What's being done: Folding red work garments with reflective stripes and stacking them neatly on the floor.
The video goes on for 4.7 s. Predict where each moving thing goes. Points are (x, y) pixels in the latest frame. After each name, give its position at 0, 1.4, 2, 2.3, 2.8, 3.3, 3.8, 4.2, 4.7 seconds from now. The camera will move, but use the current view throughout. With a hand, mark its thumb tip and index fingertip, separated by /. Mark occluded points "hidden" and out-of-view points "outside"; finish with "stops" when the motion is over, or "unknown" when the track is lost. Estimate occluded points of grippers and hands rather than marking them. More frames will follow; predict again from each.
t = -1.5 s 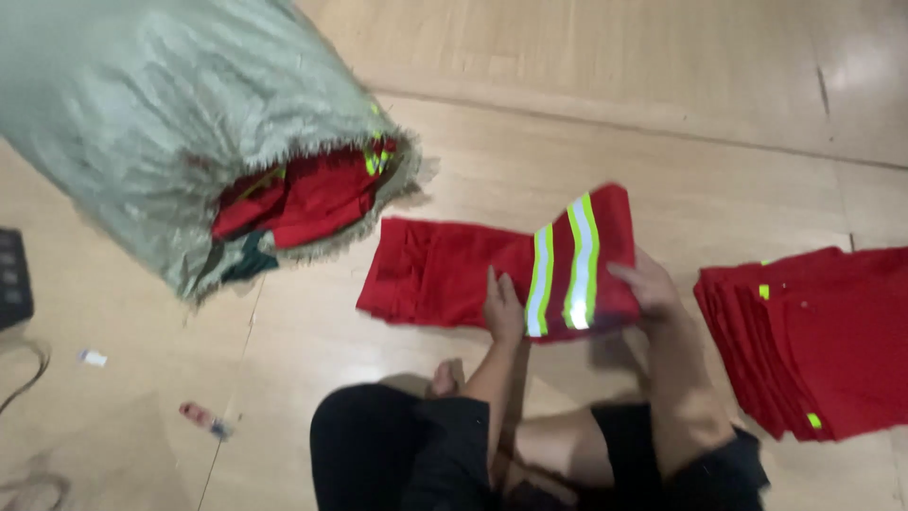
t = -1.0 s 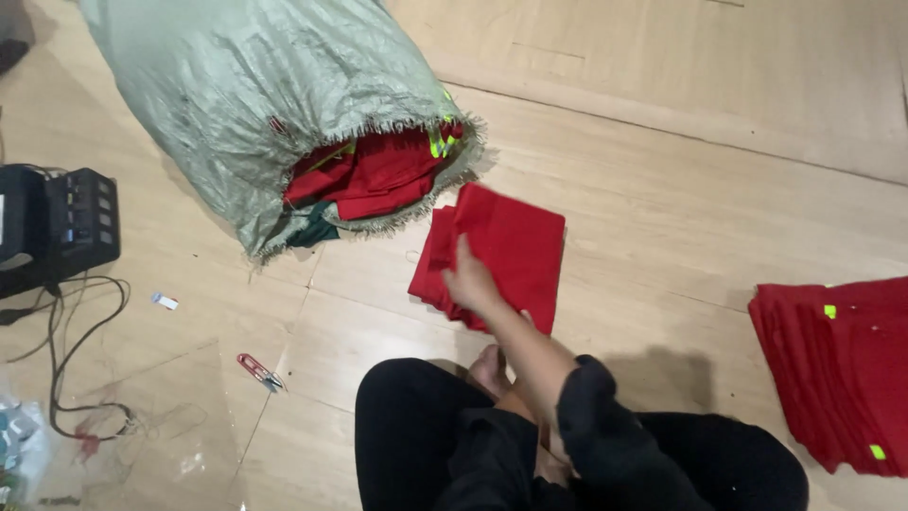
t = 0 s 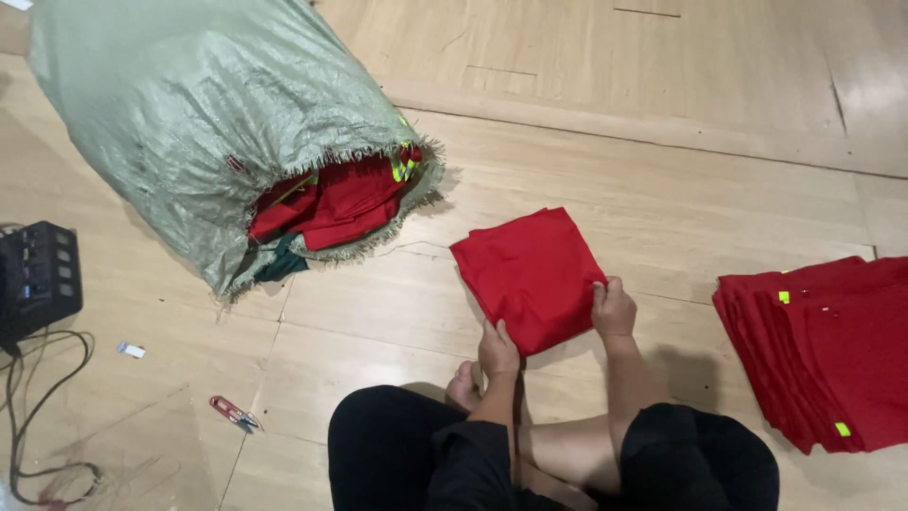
red work trousers with reflective stripes: (529, 278) (581, 258) (547, 293) (544, 293) (538, 293) (525, 284) (522, 280) (525, 276) (543, 294)
left hand: (498, 321)/(495, 324) (495, 298)/(499, 306) (493, 303)/(489, 315) (517, 312)/(511, 324) (472, 300)/(471, 312) (477, 292)/(475, 300) (478, 261)/(452, 262) (484, 249)/(472, 258) (492, 275)/(480, 283)
right hand: (596, 281)/(604, 285) (612, 295)/(613, 276) (566, 335)/(565, 313) (568, 350)/(588, 306) (558, 346)/(581, 309) (540, 353)/(557, 313) (537, 328)/(545, 298) (535, 332)/(555, 294) (555, 290)/(567, 261)

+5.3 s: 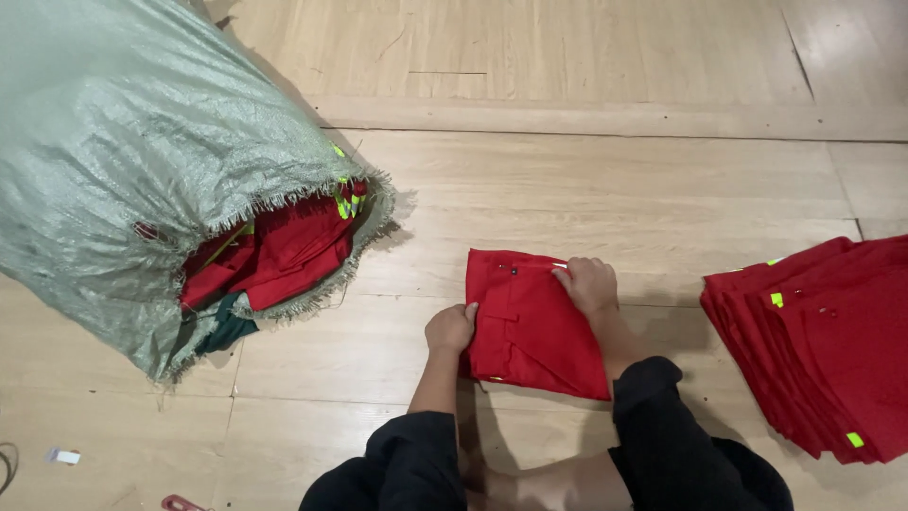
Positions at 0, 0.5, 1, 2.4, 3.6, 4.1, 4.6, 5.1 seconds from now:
red work trousers with reflective stripes: (533, 322) (535, 318) (535, 322) (538, 327) (498, 337) (538, 344) (891, 322) (884, 339)
left hand: (474, 302)/(465, 316) (528, 317)/(502, 274) (523, 310)/(495, 271) (511, 362)/(452, 359) (450, 341)/(444, 350) (480, 332)/(475, 342) (816, 254)/(790, 253) (827, 268)/(816, 237)
right hand: (555, 270)/(574, 273) (537, 279)/(559, 261) (553, 297)/(576, 264) (539, 355)/(552, 344) (547, 347)/(576, 341) (563, 351)/(574, 339) outside outside

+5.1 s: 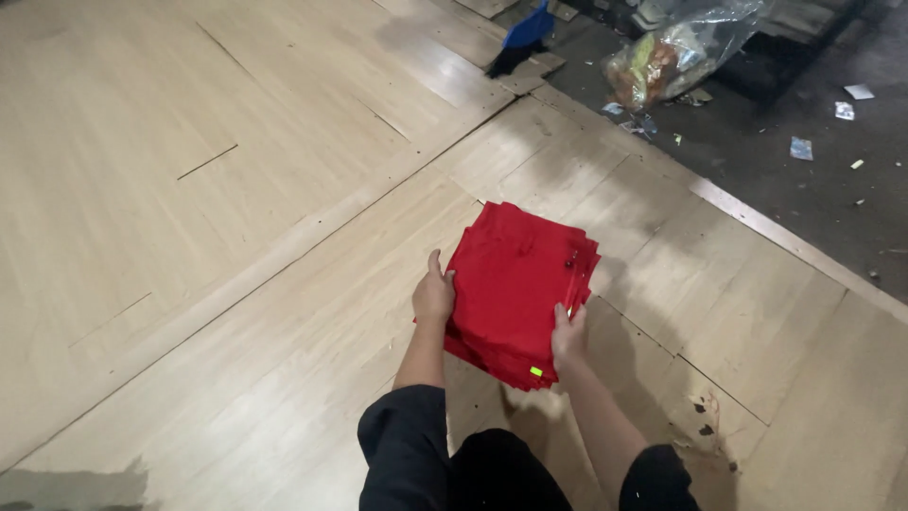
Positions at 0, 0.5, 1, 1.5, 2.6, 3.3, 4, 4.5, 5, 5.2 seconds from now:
left hand: (453, 272)/(437, 254) (516, 287)/(492, 256) (509, 295)/(481, 258) (534, 321)/(493, 275) (516, 329)/(488, 290) outside outside outside outside outside
right hand: (550, 299)/(570, 296) (530, 269)/(554, 245) (529, 272)/(555, 249) (473, 254)/(487, 219) (507, 358)/(523, 312) (508, 356)/(509, 322) outside/(395, 489) (410, 503)/(406, 475) (407, 507)/(404, 478) (407, 505)/(390, 471)

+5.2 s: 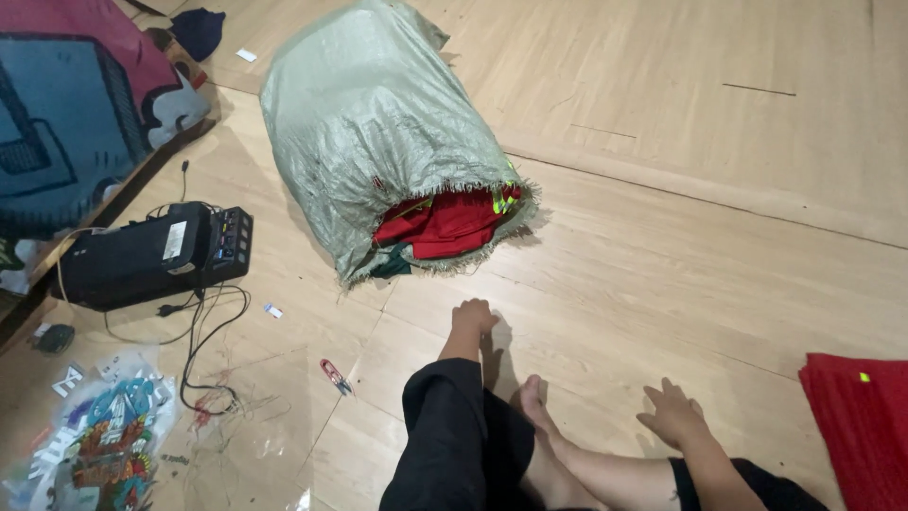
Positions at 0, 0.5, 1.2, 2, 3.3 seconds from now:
red work trousers with reflective stripes: (468, 219) (468, 219) (503, 264) (683, 329) (666, 381)
left hand: (494, 317)/(485, 313) (512, 243)/(508, 234) (549, 318)/(546, 317) (569, 340)/(587, 341) (580, 400)/(587, 394)
right hand: (637, 416)/(644, 388) (636, 427)/(630, 393) (624, 431)/(626, 383) (657, 365)/(662, 339) (633, 362)/(637, 346)

